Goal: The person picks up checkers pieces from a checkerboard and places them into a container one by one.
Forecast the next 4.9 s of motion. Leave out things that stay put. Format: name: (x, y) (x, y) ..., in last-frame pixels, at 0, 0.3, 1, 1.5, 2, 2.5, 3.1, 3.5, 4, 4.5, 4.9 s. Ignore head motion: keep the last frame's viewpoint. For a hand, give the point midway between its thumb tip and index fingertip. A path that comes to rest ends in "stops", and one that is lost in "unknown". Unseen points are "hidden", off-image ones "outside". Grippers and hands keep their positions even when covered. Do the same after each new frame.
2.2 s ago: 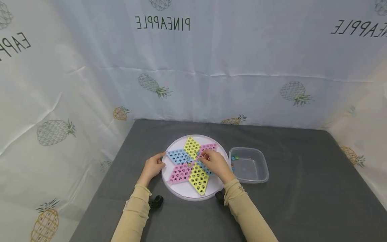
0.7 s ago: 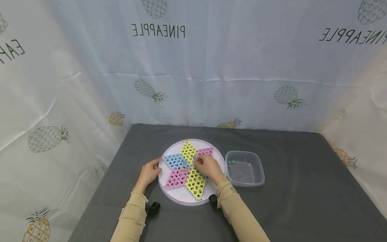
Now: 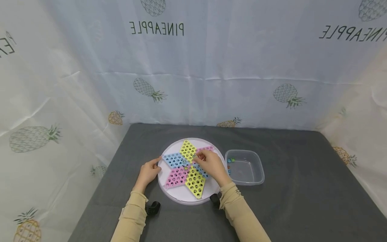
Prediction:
clear glass marble: (195, 157) (200, 157) (217, 158) (227, 161) (231, 161) (230, 161) hidden hidden hidden hidden hidden
right hand: (195, 160) (200, 159) (217, 160) (228, 162) (232, 162) (231, 161) (232, 161) (233, 158) (231, 155) (225, 153) (213, 154)

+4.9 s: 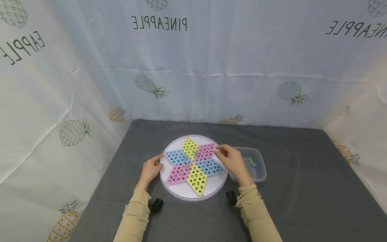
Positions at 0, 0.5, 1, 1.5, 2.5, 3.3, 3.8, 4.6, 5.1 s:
yellow glass marble: (187, 165) (187, 165) (187, 165) (188, 165) (188, 165) (188, 166) (189, 163) (191, 161) (196, 160)
right hand: (216, 152) (199, 157) (190, 161) (186, 165) (187, 168) (187, 168) (188, 167) (191, 164) (197, 162)

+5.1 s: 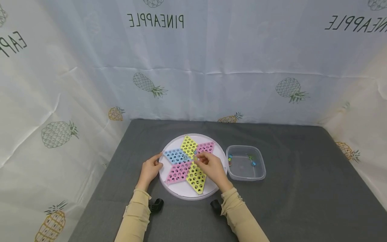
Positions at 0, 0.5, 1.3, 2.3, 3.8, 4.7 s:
yellow glass marble: (195, 159) (205, 157) (221, 154) (230, 159) hidden hidden
right hand: (195, 161) (205, 159) (223, 155) (234, 160) (233, 163) (227, 153)

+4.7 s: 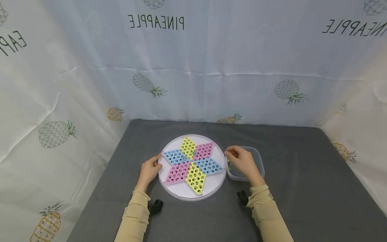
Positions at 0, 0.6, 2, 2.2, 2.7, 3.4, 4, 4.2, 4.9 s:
right hand: (226, 153) (206, 144) (193, 152) (194, 153) (194, 155) (194, 155) (192, 157) (192, 157) (198, 158)

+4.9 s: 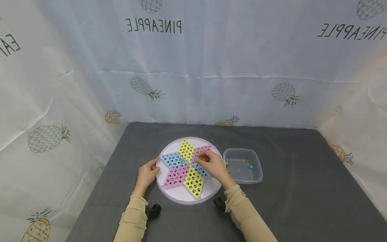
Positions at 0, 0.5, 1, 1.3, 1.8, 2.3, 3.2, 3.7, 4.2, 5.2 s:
blue glass marble: (196, 158) (205, 160) (214, 162) (221, 162) (231, 164) (233, 168) hidden hidden hidden hidden
right hand: (196, 161) (204, 162) (214, 164) (222, 164) (231, 166) (234, 170) (233, 171) (230, 168) (224, 162) (199, 153)

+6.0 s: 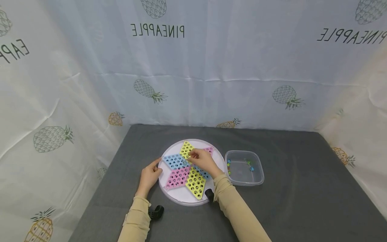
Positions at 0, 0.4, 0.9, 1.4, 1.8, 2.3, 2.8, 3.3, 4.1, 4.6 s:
clear glass marble: (184, 163) (185, 162) (185, 163) (185, 162) (185, 160) (188, 158) (198, 156) (213, 154) (230, 155) (235, 159)
right hand: (187, 159) (185, 164) (184, 165) (184, 165) (184, 162) (188, 159) (199, 158) (213, 155) (231, 156) (237, 158)

